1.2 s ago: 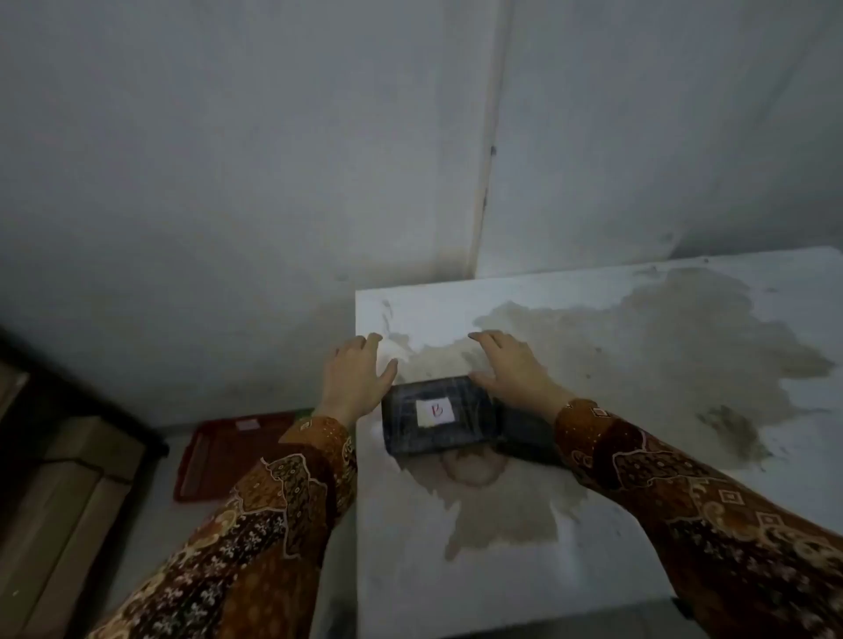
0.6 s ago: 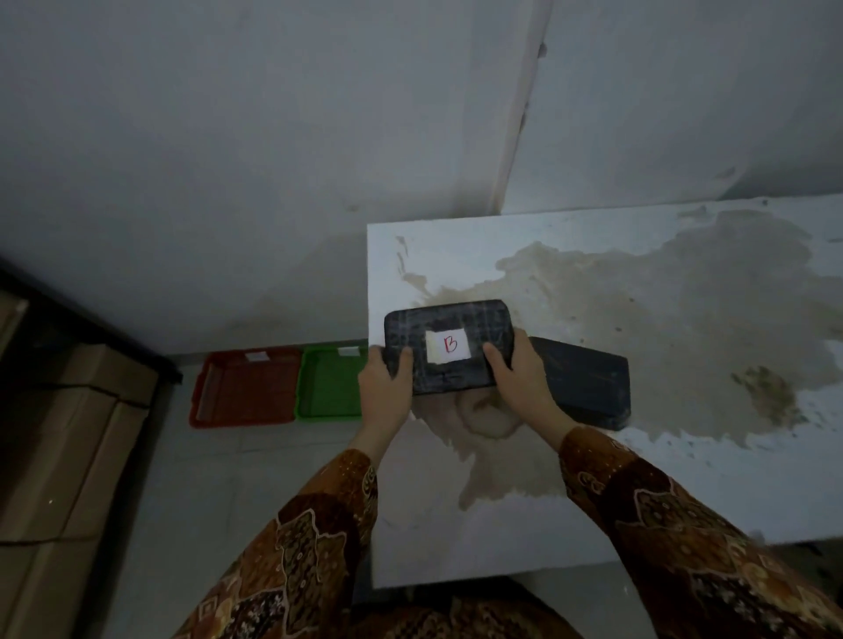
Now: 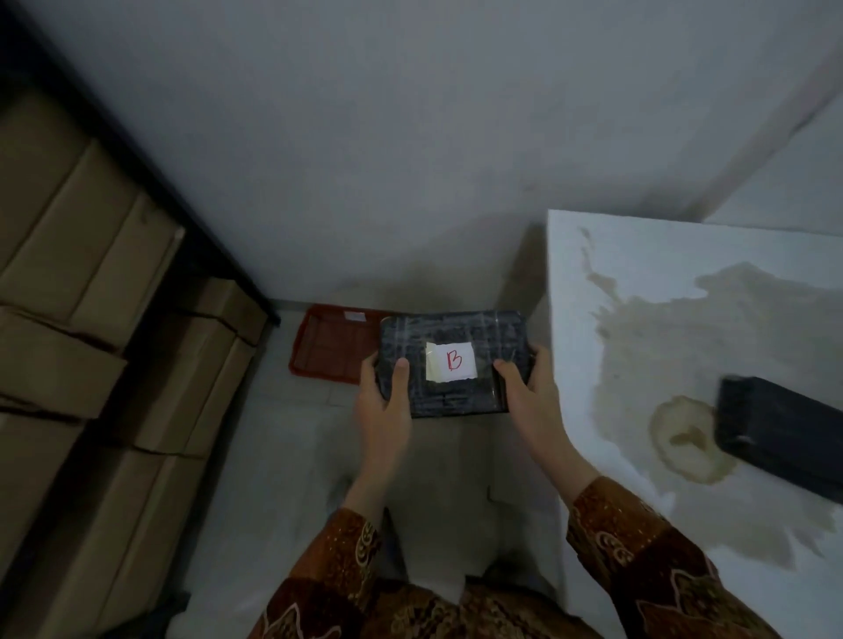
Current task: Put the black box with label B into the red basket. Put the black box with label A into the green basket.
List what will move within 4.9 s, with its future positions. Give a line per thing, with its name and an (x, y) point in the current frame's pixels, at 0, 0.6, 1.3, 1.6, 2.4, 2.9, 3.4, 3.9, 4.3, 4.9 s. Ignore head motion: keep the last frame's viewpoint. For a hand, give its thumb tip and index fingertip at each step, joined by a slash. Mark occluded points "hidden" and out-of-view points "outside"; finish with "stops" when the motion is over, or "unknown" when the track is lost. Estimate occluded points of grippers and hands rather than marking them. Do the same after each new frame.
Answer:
black box with label B: (453, 364) (297, 341) (341, 350) (347, 347) stops
black box with label A: (786, 436) (786, 436) (786, 436) (786, 436) (786, 436) (786, 436) (786, 436) (830, 438) outside (668, 416)
left hand: (405, 359)/(395, 347) (264, 330)/(264, 328) (325, 350)/(318, 345) (334, 348)/(329, 341) (291, 327)/(291, 321) (467, 366)/(468, 343) (762, 465)/(748, 428) (799, 397)/(797, 387) outside (642, 388)/(634, 380)
right hand: (502, 358)/(514, 344) (317, 338)/(344, 336) (355, 352)/(365, 348) (356, 352)/(370, 347) (351, 339)/(362, 326) (569, 410)/(584, 381) outside outside outside (737, 394)/(727, 396)

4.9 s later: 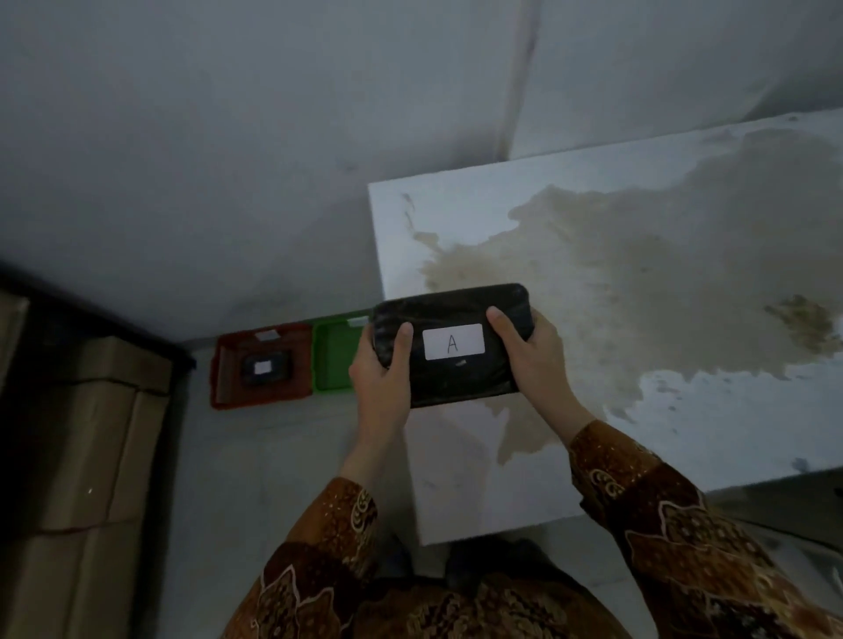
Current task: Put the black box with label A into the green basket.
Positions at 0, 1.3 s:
black box with label A: (453, 344) (357, 356)
left hand: (408, 325)/(404, 320) (335, 353)/(331, 352)
right hand: (491, 307)/(491, 311) (376, 358)/(383, 355)

